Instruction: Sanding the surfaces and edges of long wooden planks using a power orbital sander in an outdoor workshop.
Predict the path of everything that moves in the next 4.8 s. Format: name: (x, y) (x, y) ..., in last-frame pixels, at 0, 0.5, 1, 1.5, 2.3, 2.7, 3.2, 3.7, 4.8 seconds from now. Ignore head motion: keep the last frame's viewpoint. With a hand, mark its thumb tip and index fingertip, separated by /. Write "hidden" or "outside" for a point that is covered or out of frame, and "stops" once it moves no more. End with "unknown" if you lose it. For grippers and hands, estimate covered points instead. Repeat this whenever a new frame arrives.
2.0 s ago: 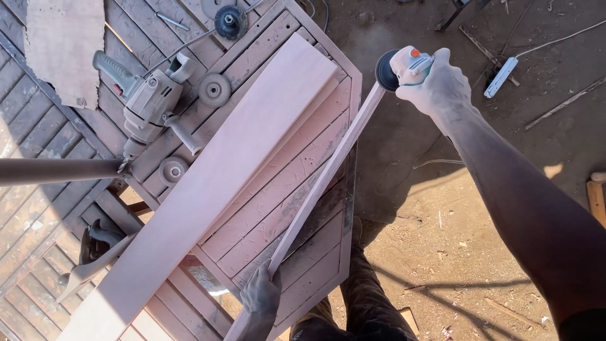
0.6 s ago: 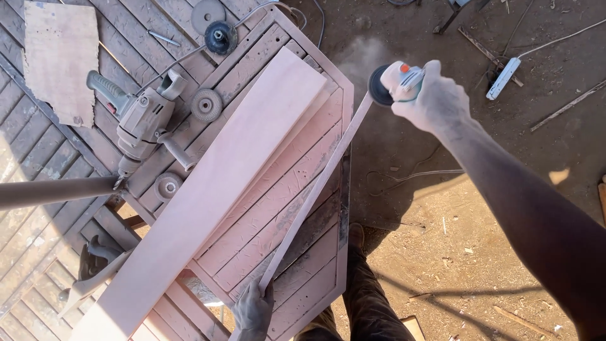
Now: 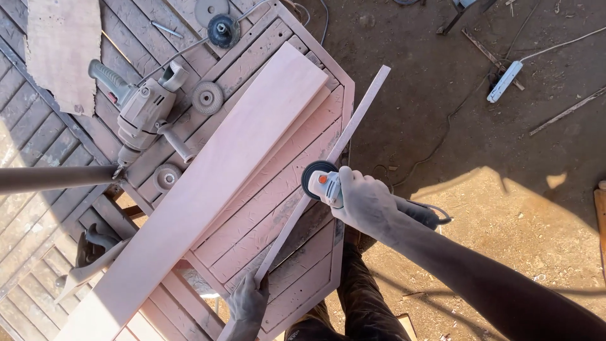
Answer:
handheld power disc sander: (335, 189) (398, 83) (313, 225) (373, 129) (322, 211) (267, 289) (341, 190) (337, 187) (239, 328)
long pinkish wooden plank: (295, 217) (291, 227) (287, 234) (293, 226) (281, 250) (279, 253) (291, 226) (294, 222) (248, 283)
left hand: (267, 275)/(258, 271) (268, 276)/(261, 274) (268, 273)/(261, 276) (268, 275)/(263, 273) outside outside/(215, 338) (230, 323)/(229, 311) (234, 320)/(231, 310) outside
right hand: (331, 210)/(345, 183) (387, 106)/(421, 80) (307, 244)/(320, 219) (360, 156)/(389, 126) (313, 234)/(336, 205) (265, 308)/(275, 282) (330, 208)/(354, 187) (331, 208)/(350, 179) outside/(246, 311)

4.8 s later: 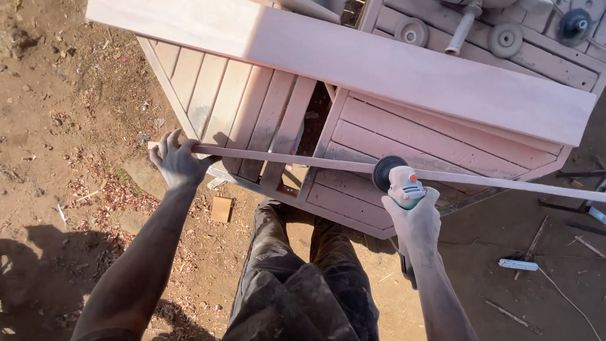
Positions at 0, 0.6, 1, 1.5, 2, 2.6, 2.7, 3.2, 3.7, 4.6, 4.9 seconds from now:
handheld power disc sander: (407, 194) (279, 170) (213, 160) (158, 144) (169, 135) (168, 138) (160, 138) (215, 154) (200, 149) (262, 163) (289, 174)
long pinkish wooden plank: (379, 170) (305, 163) (272, 168) (279, 158) (280, 157) (275, 158) (275, 159) (278, 155) (280, 157) (288, 156) (295, 158)
left hand: (214, 155)/(198, 145) (193, 156)/(172, 139) (194, 155)/(166, 139) (212, 141)/(187, 128) (205, 134)/(187, 122) (204, 133)/(184, 123) (194, 129)/(186, 124) (209, 137)/(187, 123) (208, 138)/(186, 123) (204, 138)/(184, 122) (200, 138)/(185, 124)
right hand: (386, 199)/(423, 192) (256, 182)/(294, 167) (195, 177)/(226, 146) (143, 165)/(170, 129) (156, 155)/(181, 122) (155, 158)/(181, 125) (147, 156)/(170, 123) (198, 169)/(228, 141) (181, 166)/(214, 136) (242, 175)/(281, 155) (266, 176)/(308, 168)

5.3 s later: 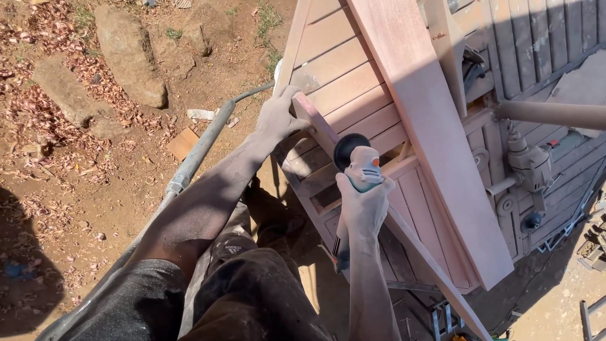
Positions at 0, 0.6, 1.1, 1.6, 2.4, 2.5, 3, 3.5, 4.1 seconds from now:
handheld power disc sander: (364, 177) (392, 236) (409, 245) (347, 145) (397, 227) (409, 241) (430, 275) (396, 221) (435, 287)
long pinkish wooden plank: (390, 216) (396, 220) (397, 219) (383, 209) (394, 214) (401, 219) (420, 244) (419, 247) (415, 243)
left hand: (311, 125)/(300, 91) (310, 122)/(301, 89) (300, 116)/(303, 94) (309, 121)/(303, 91) (312, 122)/(304, 91) (310, 121)/(302, 93) (314, 146)/(328, 120) (328, 145)/(321, 143) (327, 147)/(324, 144)
right hand: (338, 177)/(382, 179) (368, 228)/(406, 238) (392, 234)/(420, 250) (320, 146)/(367, 141) (376, 219)/(411, 230) (389, 236)/(423, 248) (415, 268)/(436, 283) (380, 220)/(404, 223) (423, 278)/(441, 295)

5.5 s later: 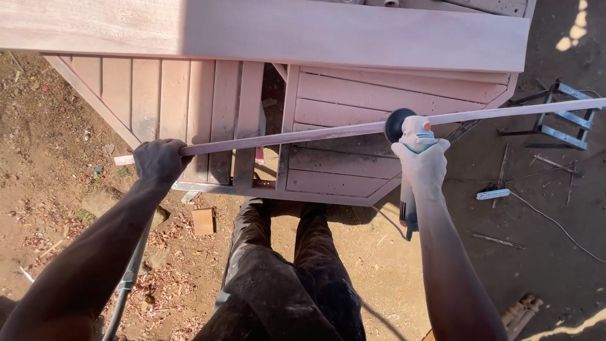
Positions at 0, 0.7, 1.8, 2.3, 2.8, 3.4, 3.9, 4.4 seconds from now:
handheld power disc sander: (417, 143) (290, 148) (298, 150) (416, 146) (294, 147) (360, 150) (353, 141) (378, 139)
right hand: (398, 147)/(435, 142) (279, 164)/(306, 142) (286, 167)/(315, 145) (393, 152)/(436, 148) (277, 163)/(309, 142) (342, 163)/(378, 150) (336, 154)/(369, 141) (360, 151)/(394, 139)

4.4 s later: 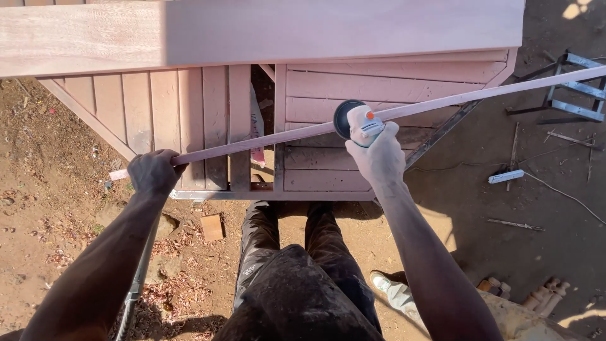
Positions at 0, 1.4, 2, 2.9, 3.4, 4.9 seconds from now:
handheld power disc sander: (367, 131) (502, 114) (309, 143) (141, 176) (96, 182) (361, 130)
long pinkish wooden plank: (345, 124) (362, 123) (338, 124) (251, 146) (235, 152) (322, 124)
left hand: (186, 167)/(178, 158) (186, 161)/(180, 161) (151, 174)/(136, 165) (151, 168)/(125, 161) (150, 172)/(123, 161) (151, 164)/(125, 159)
right hand: (350, 145)/(384, 129) (481, 114)/(519, 114) (289, 159)/(325, 135) (129, 202)/(156, 162) (89, 208)/(109, 166) (335, 143)/(383, 128)

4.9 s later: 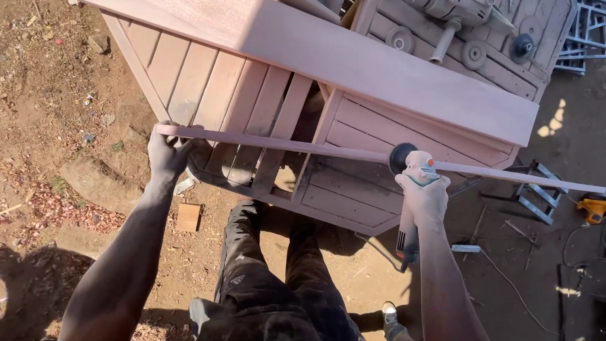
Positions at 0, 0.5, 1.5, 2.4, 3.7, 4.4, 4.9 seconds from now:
handheld power disc sander: (420, 176) (421, 184) (498, 188) (545, 202) (491, 293) (466, 300) (460, 296)
long pinkish wooden plank: (373, 158) (378, 160) (410, 165) (408, 166) (398, 175) (408, 173) (400, 160)
left hand: (200, 140)/(176, 127) (260, 149)/(267, 127) (298, 157)/(300, 147) (301, 157)/(300, 150) (284, 182)/(298, 158) (289, 186)/(288, 177) (283, 161)/(287, 142)
right hand: (396, 180)/(437, 181) (402, 189)/(432, 188) (484, 190)/(510, 195) (528, 197)/(553, 210) (499, 284)/(497, 276) (474, 289)/(473, 279) (468, 281)/(467, 272)

